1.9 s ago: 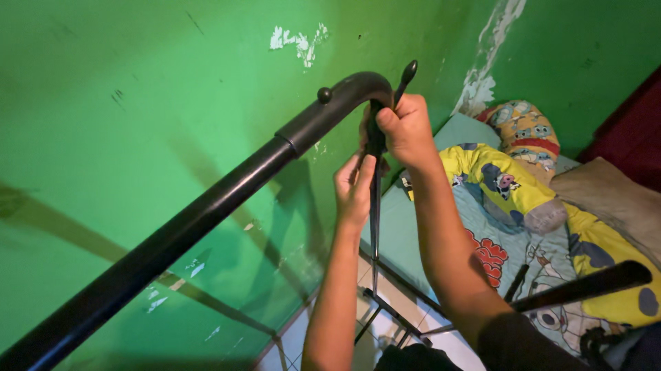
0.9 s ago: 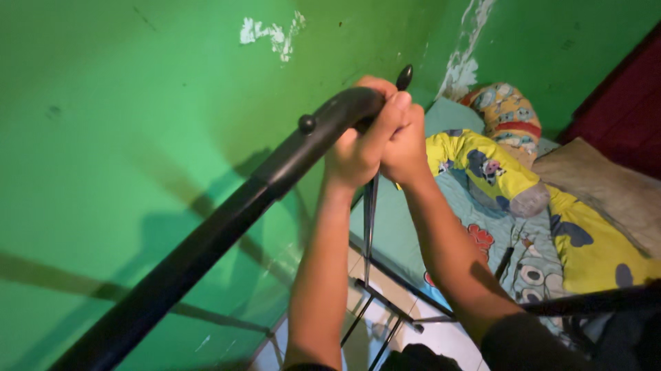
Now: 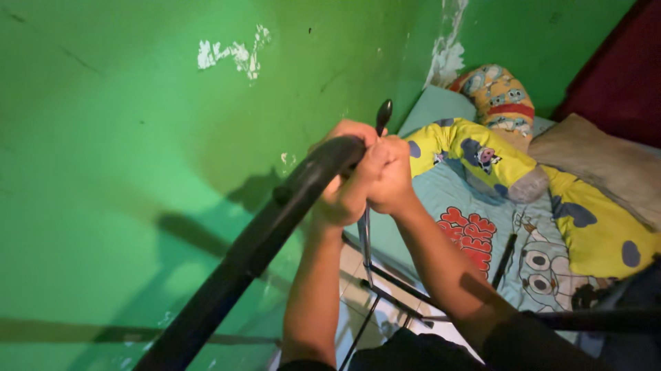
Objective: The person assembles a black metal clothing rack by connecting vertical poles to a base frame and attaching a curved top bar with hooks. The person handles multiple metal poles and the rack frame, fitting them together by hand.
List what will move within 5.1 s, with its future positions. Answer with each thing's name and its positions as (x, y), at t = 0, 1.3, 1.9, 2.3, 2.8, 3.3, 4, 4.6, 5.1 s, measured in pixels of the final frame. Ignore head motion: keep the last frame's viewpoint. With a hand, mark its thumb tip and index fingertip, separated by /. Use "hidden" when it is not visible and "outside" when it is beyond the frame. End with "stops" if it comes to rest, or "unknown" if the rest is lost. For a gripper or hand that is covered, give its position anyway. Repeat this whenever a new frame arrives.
black metal clothing rack: (365, 216) (343, 251) outside outside outside outside outside outside outside
left hand: (384, 144)/(377, 144) (356, 176)/(335, 143) outside unknown
right hand: (346, 166)/(360, 165) (348, 145)/(349, 135) outside outside outside unknown

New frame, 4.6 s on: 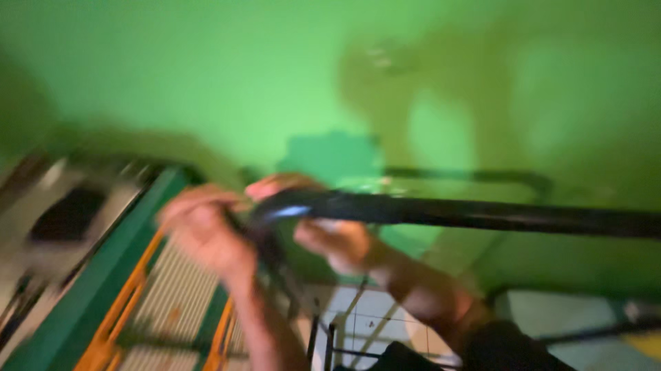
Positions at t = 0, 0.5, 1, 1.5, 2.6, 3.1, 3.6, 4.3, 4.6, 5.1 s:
black metal clothing rack: (274, 258) outside outside outside outside stops
left hand: (210, 215)/(228, 210) outside/(578, 330) outside outside outside outside outside outside outside outside
right hand: (309, 240)/(288, 205) outside outside outside outside outside outside outside outside outside

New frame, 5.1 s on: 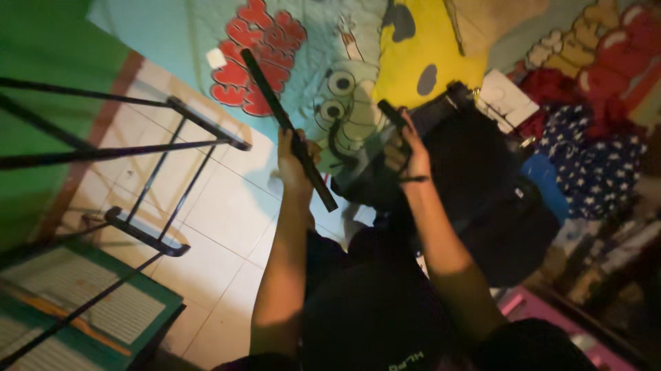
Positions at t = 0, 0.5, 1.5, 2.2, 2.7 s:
short black metal pole: (289, 130) (250, 87) (184, 2) (164, 33) (168, 32)
black tube connector with hook: (398, 126) (349, 214) (338, 234) (314, 238) (314, 239)
left hand: (285, 129)/(287, 121) (196, 122)/(210, 117) (21, 183)/(15, 89) outside outside
right hand: (410, 128)/(403, 113) (370, 310)/(357, 243) (334, 344)/(333, 283) (297, 332)/(304, 281) (291, 325)/(297, 283)

